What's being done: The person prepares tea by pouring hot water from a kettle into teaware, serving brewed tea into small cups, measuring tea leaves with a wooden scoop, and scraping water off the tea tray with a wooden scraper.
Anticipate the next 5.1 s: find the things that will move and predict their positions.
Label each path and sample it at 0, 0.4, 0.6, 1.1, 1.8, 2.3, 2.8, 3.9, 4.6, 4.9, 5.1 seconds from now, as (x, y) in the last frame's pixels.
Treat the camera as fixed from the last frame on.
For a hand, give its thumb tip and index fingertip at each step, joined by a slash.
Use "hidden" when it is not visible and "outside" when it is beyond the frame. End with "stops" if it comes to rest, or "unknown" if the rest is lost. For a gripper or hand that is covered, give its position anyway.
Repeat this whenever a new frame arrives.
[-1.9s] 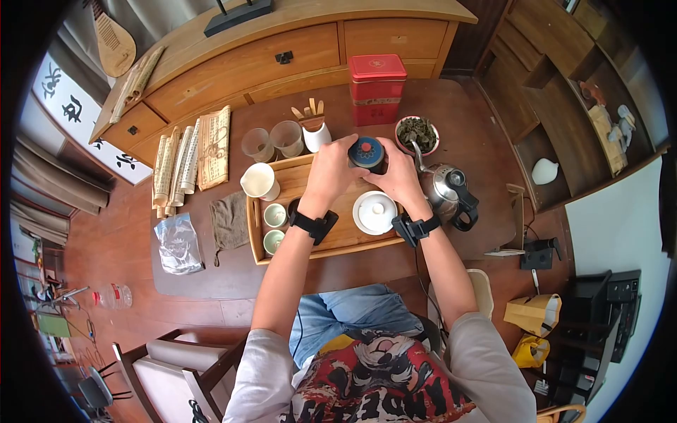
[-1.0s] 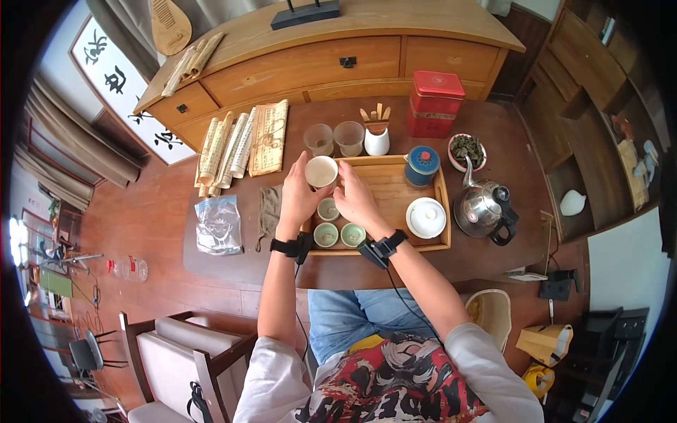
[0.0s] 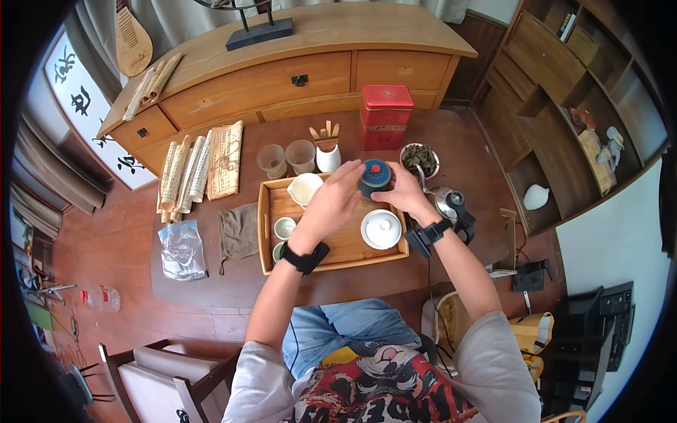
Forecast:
blue lidded tea brewing pot: (374, 178) (374, 178) (366, 183) (366, 182) (355, 155) (330, 179) (320, 182) (316, 178) (309, 177) (308, 175) (306, 173)
left hand: (358, 194)/(360, 163) (367, 194)/(375, 156) (358, 199)/(364, 164) (359, 198)/(364, 160) (351, 174)/(355, 127) (300, 191)/(319, 167) (289, 195)/(308, 172) (290, 189)/(304, 174) (286, 188)/(296, 171) (285, 185)/(294, 170) (282, 184)/(291, 170)
right hand: (372, 195)/(382, 164) (368, 200)/(372, 172) (363, 205)/(363, 175) (366, 206)/(360, 177) (352, 186)/(351, 146) (335, 201)/(335, 166) (332, 200)/(330, 164) (331, 195)/(330, 156) (325, 193)/(325, 152) (322, 191)/(323, 149) (319, 191)/(318, 148)

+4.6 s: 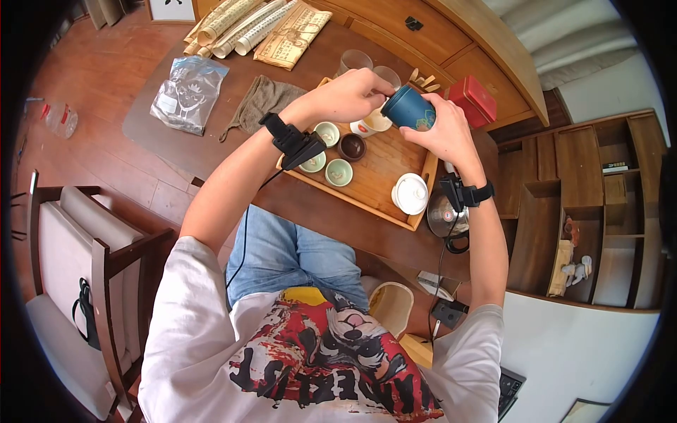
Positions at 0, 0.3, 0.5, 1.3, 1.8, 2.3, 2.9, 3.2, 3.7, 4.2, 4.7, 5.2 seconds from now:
blue lidded tea brewing pot: (408, 110) (409, 107) (410, 104) (407, 98) (403, 100) (403, 101) (400, 103) (399, 109) (421, 130) (445, 129) (435, 94) (429, 84)
left hand: (378, 102)/(392, 94) (378, 98)/(391, 92) (377, 95)/(389, 90) (379, 90)/(384, 88) (376, 92)/(376, 95) (375, 92)/(374, 98) (373, 95)/(371, 104) (371, 100)/(372, 100) (400, 117)/(409, 112) (423, 110)/(432, 101) (398, 82)/(406, 74) (393, 78)/(397, 70)
right hand: (404, 132)/(423, 100) (403, 128)/(423, 95) (403, 126)/(423, 92) (406, 120)/(422, 87) (405, 121)/(418, 89) (404, 122)/(417, 87) (402, 124)/(414, 90) (400, 130)/(411, 95) (412, 151)/(427, 116) (432, 149)/(450, 111) (429, 113)/(443, 75) (424, 103)/(437, 70)

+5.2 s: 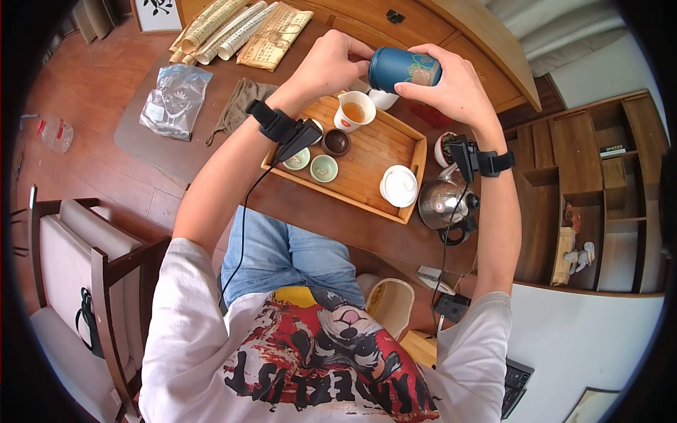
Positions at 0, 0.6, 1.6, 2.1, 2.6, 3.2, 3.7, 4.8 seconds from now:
blue lidded tea brewing pot: (404, 71) (419, 99) (417, 146) (413, 142) (408, 133) stops
white porcelain tea pitcher: (354, 111) (354, 111) (354, 111) (354, 111) (354, 111) (355, 111) (354, 110) (354, 130)
left hand: (369, 69)/(373, 61) (390, 76)/(401, 68) (411, 136)/(418, 135) (404, 127)/(416, 121) (329, 124)/(332, 100) (300, 128)/(298, 104) (282, 131)/(280, 109) (279, 112)/(293, 103)
right hand: (400, 90)/(413, 57) (404, 119)/(425, 86) (395, 157)/(408, 132) (397, 157)/(410, 129) (397, 146)/(427, 111) (341, 121)/(375, 91) (341, 117)/(368, 97) (343, 144)/(362, 109)

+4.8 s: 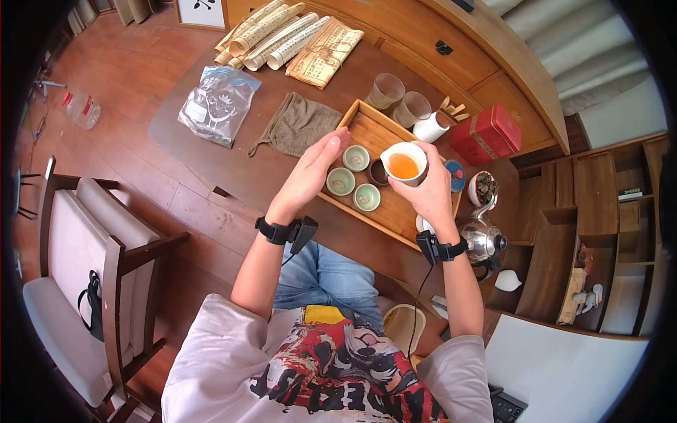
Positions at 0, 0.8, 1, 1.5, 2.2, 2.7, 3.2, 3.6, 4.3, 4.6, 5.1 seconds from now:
white porcelain tea pitcher: (404, 165) (395, 162) (395, 161) (394, 161) (406, 154) (426, 177) (422, 179) (418, 178) (420, 169) (394, 178) (375, 179)

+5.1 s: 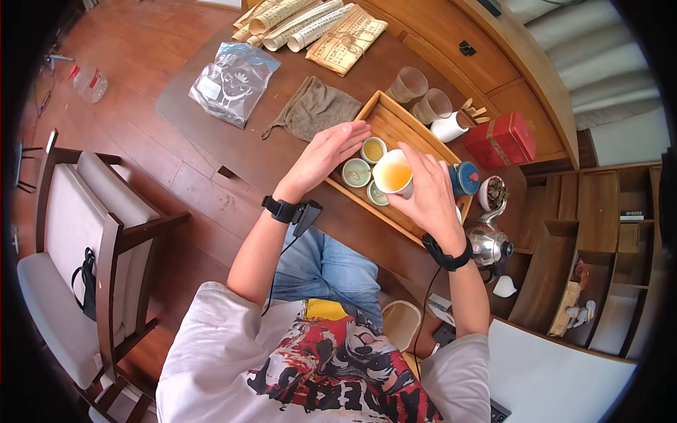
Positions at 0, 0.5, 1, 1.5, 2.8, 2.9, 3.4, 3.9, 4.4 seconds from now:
white porcelain tea pitcher: (394, 173) (393, 174) (422, 177) (415, 191) (417, 190) (427, 189) (430, 195) (416, 191) (424, 186)
right hand: (393, 194)/(403, 144) (393, 197)/(401, 144) (409, 195)/(430, 149) (413, 210)/(423, 169) (416, 211)/(424, 168) (423, 209)/(434, 166) (430, 217)/(437, 171) (418, 214)/(420, 166) (419, 205)/(433, 160)

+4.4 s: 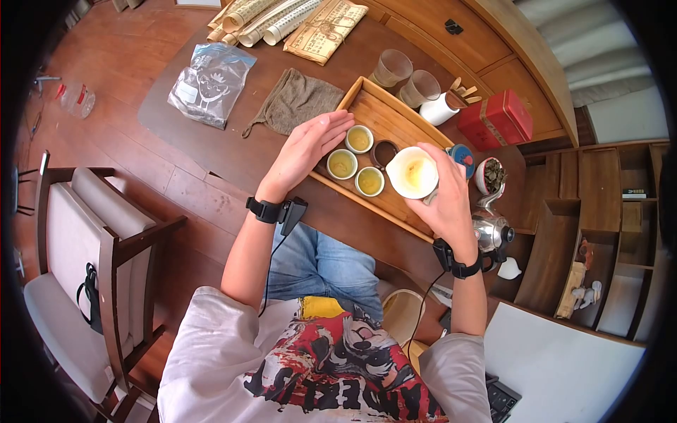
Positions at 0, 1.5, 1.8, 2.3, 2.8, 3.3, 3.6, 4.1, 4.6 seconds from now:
white porcelain tea pitcher: (413, 173) (423, 68) (413, 61) (409, 55) (435, 122) (427, 133) (426, 130) (427, 127) (436, 130)
right hand: (410, 194)/(421, 146) (410, 78)/(434, 53) (412, 78)/(416, 40) (417, 70)/(405, 29) (426, 136)/(446, 102) (424, 145)/(439, 116) (420, 140)/(443, 118) (417, 139)/(444, 118) (386, 165)/(407, 135)

